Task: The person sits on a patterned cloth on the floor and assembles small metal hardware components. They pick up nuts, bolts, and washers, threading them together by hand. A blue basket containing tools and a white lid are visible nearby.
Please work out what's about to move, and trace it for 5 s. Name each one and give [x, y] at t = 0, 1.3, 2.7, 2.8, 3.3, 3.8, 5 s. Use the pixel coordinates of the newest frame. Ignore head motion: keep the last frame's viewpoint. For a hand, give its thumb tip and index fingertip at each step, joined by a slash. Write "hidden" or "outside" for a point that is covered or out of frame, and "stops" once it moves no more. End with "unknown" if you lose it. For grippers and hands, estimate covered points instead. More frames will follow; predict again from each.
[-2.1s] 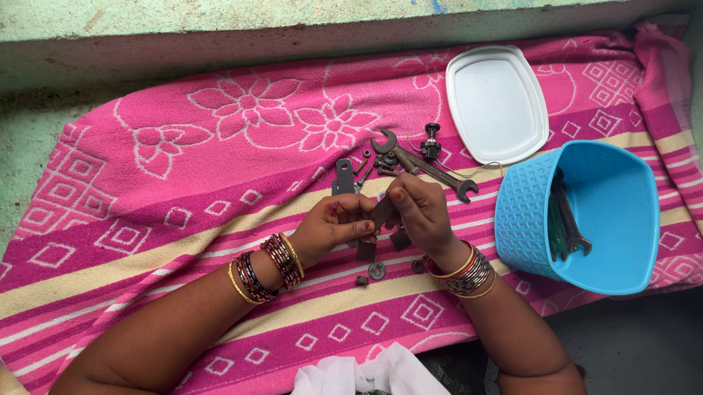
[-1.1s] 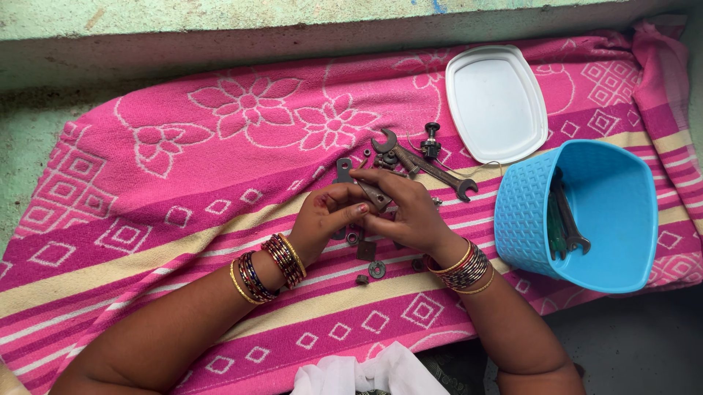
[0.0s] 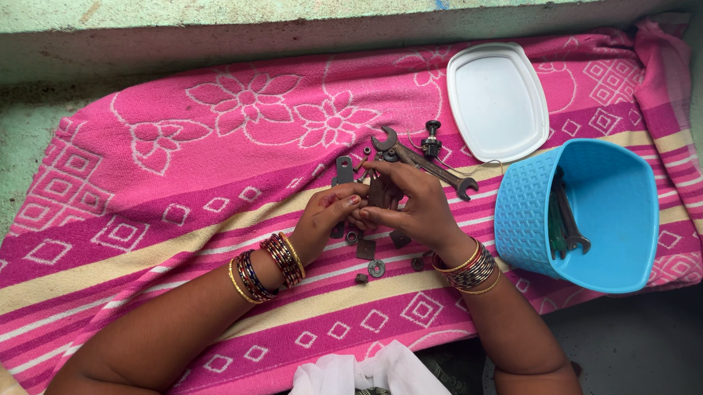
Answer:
flat dark metal plate: [377, 192] [390, 203] [377, 204] [377, 205] [382, 200] [384, 205] [377, 196]
left hand: [354, 199]/[372, 191] [381, 233]/[383, 216] [374, 215]/[379, 228] [374, 215]/[378, 229] [381, 235]/[366, 233] [375, 231]/[363, 238] [346, 189]/[363, 206]
right hand: [363, 214]/[367, 162] [396, 175]/[399, 196] [381, 190]/[386, 182] [380, 193]/[387, 184] [369, 224]/[377, 201] [370, 229]/[385, 199] [392, 200]/[384, 183]

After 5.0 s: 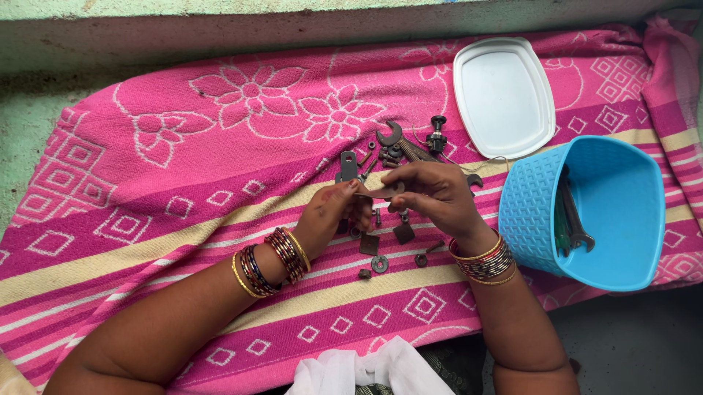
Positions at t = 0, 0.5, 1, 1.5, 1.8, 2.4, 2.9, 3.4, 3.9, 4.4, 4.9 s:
left hand: [349, 185]/[367, 202] [367, 202]/[378, 202] [379, 218]/[377, 220] [373, 208]/[366, 224] [375, 217]/[378, 224] [370, 206]/[373, 220] [375, 210]/[374, 207] [374, 212]/[364, 209] [357, 197]/[356, 194] stops
right hand: [396, 197]/[388, 180] [403, 177]/[400, 192] [370, 201]/[386, 188] [364, 216]/[378, 187] [368, 206]/[385, 195] [391, 180]/[392, 196] [393, 194]/[390, 196] [386, 210]/[381, 207] [597, 174]/[613, 164] [592, 188]/[594, 184] [404, 230]/[411, 219]

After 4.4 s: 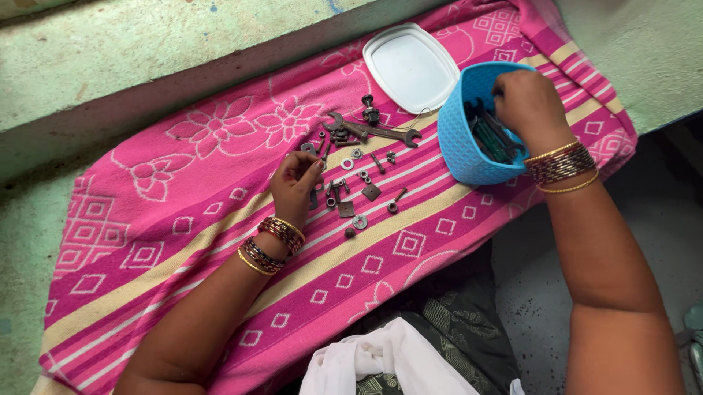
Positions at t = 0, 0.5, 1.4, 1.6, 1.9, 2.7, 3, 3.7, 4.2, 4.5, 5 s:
small silver hex nut: [364, 174] [364, 174] [319, 147] [318, 145] [317, 149] stops
left hand: [319, 164]/[317, 161] [320, 163]/[318, 161] [321, 150]/[311, 140] [318, 149]/[312, 139] [314, 147]/[313, 137] [317, 151]/[316, 140] [318, 154]/[316, 142] [312, 152]/[307, 137] [316, 154]/[311, 144] [319, 157]/[312, 146] [316, 154]/[314, 150]
right hand: [497, 94]/[498, 91] [364, 175]/[366, 164] [324, 139]/[317, 134] [324, 135]/[318, 131] [324, 142]/[318, 138] [325, 146]/[322, 143] [326, 145]/[323, 145] [318, 145]/[313, 138] [318, 145]/[317, 145] [316, 148]/[324, 155] [316, 142]/[322, 156]

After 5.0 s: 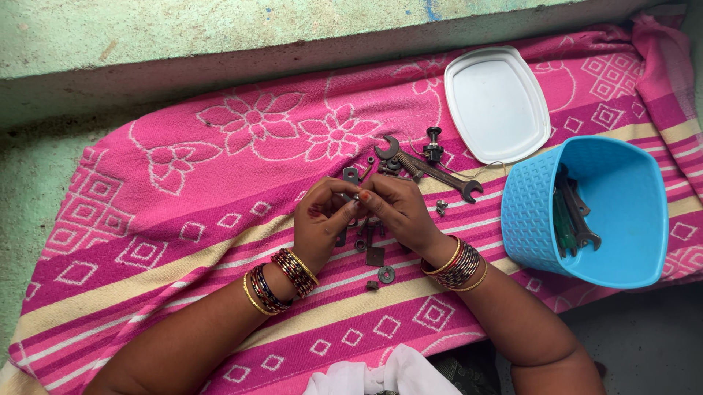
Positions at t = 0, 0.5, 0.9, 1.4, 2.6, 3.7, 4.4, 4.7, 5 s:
right hand: [363, 194]/[364, 205] [357, 198]/[358, 204] [358, 204]/[363, 200] [366, 199]/[358, 200] [362, 202]/[361, 200] [369, 199]/[361, 189] [371, 189]/[367, 182] [370, 191]/[364, 185] [368, 196]/[362, 186]

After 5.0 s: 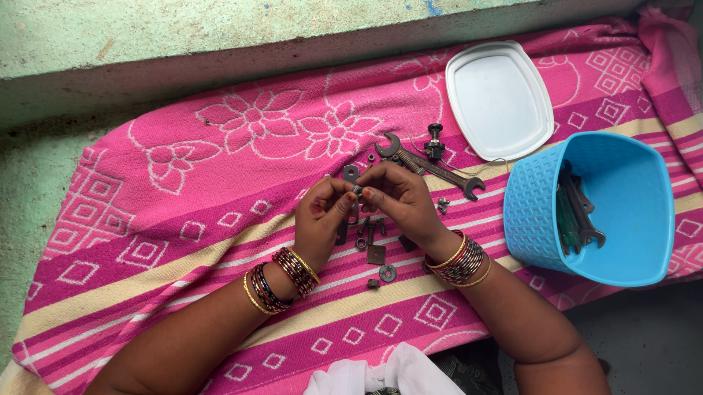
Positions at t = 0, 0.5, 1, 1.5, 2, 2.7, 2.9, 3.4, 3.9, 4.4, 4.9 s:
left hand: [352, 195]/[356, 193] [349, 191]/[354, 196] [346, 192]/[361, 187] [369, 213]/[368, 202] [363, 204]/[360, 200] [362, 204]/[355, 194] [360, 201]/[357, 197] [352, 197]/[352, 189] [352, 199]/[353, 192] [348, 198]/[342, 181] [352, 197]/[350, 185]
right hand: [367, 194]/[362, 184] [359, 205]/[360, 189] [365, 194]/[370, 185] [371, 188]/[373, 206] [368, 192]/[368, 198] [369, 195]/[359, 187] [369, 194]/[361, 187] [364, 200]/[363, 193] [363, 205]/[366, 200] [364, 199]/[363, 192] [374, 196]/[367, 193]

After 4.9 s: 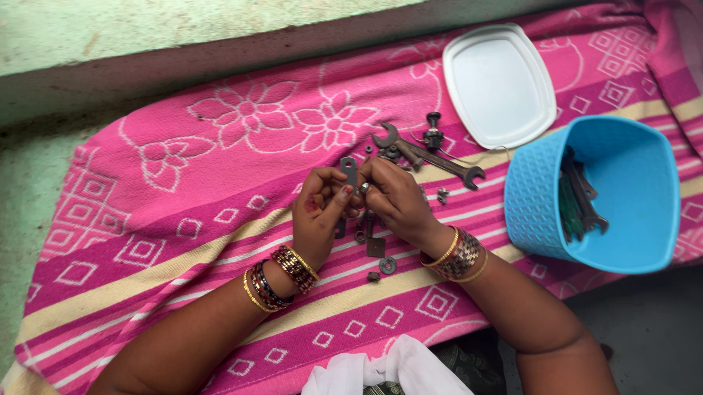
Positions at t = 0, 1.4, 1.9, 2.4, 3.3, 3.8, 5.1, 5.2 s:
thin dark bolt: hidden [441, 251] [438, 248] [422, 208] [384, 191] [365, 182] stops
left hand: [347, 189]/[345, 176] [357, 200]/[360, 196] [358, 198]/[361, 195] [364, 202]/[367, 197] [364, 192]/[363, 184] [368, 194]/[366, 188] [357, 184]/[363, 179] [357, 184]/[364, 180]
right hand: [369, 188]/[362, 185] [565, 182]/[587, 195] [448, 248]/[446, 242] [430, 221]/[432, 212] [364, 184]/[368, 174] [371, 191]/[370, 182] stops

